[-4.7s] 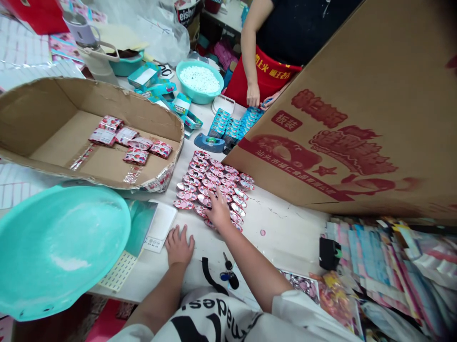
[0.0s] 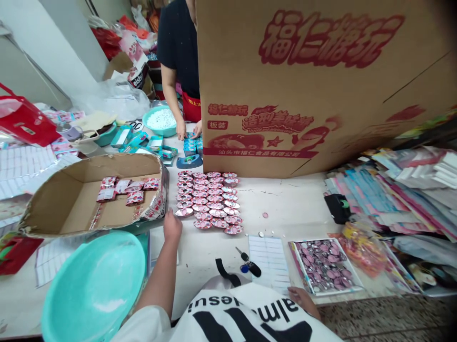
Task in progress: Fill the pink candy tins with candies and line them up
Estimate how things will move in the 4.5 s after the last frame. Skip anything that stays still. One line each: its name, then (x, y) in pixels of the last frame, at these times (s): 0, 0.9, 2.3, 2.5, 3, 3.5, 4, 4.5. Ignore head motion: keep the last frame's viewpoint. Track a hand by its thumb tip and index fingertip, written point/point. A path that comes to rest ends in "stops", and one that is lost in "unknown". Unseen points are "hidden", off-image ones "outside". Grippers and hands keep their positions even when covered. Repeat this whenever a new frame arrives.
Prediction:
left hand: (175, 218)/(171, 208) (185, 183)/(187, 177) (183, 201)/(187, 196) (183, 201)/(186, 196) (183, 202)/(186, 196) (183, 202)/(186, 195) (183, 202)/(187, 194) (185, 209)/(184, 194)

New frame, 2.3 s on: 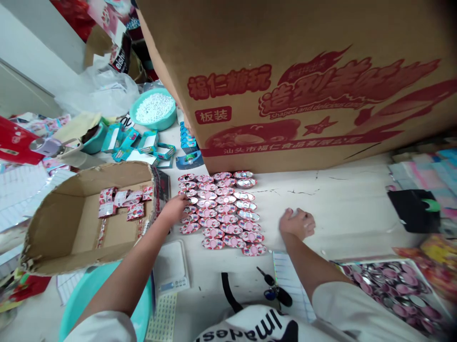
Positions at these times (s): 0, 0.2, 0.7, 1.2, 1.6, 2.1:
left hand: (187, 214)/(191, 206) (187, 214)/(191, 207) (187, 215)/(190, 206) (187, 215)/(191, 205) (187, 215)/(191, 205) (189, 227)/(186, 208)

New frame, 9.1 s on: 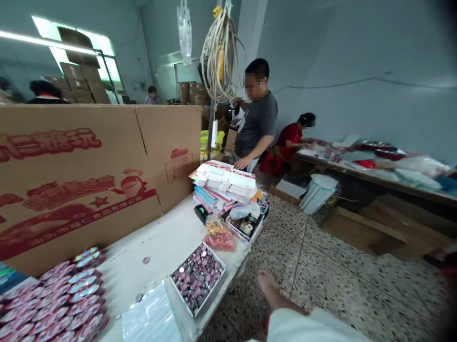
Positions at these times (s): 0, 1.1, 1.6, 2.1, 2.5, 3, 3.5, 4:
pink oval candy tin: hidden (292, 222) (299, 186) (302, 166) (302, 151) (312, 152) stops
right hand: (249, 261)/(250, 265) (343, 250)/(342, 252) unknown

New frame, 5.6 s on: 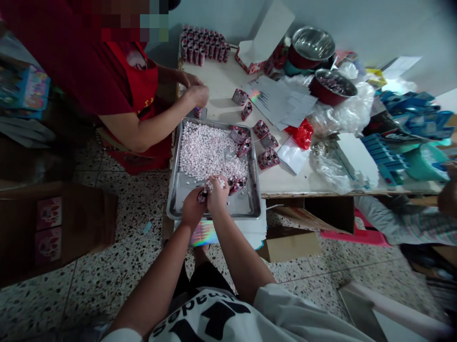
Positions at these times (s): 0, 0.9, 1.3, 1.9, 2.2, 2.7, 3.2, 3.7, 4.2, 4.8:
pink oval candy tin: (203, 195) (202, 196) (203, 197) (202, 194) (201, 195) (201, 195) (202, 195) (204, 198) (201, 198) (193, 192)
handful of small pale pink candies: (215, 182) (212, 187) (212, 189) (208, 190) (207, 190) (205, 188) (206, 191) hidden hidden hidden
left hand: (207, 197)/(206, 188) (206, 197)/(206, 188) (207, 198)/(207, 187) (207, 198)/(200, 183) (205, 196)/(202, 186) (205, 197)/(203, 186) (204, 197)/(203, 187) (200, 200)/(204, 185) (200, 199)/(204, 186) (196, 195)/(197, 184)
right hand: (211, 177)/(215, 179) (212, 182)/(208, 181) (213, 181)/(207, 182) (210, 183)/(206, 177) (213, 180)/(205, 182) (216, 176)/(205, 177) (216, 182)/(208, 178) (206, 192)/(204, 192) (210, 197)/(204, 187) (214, 210)/(206, 197)

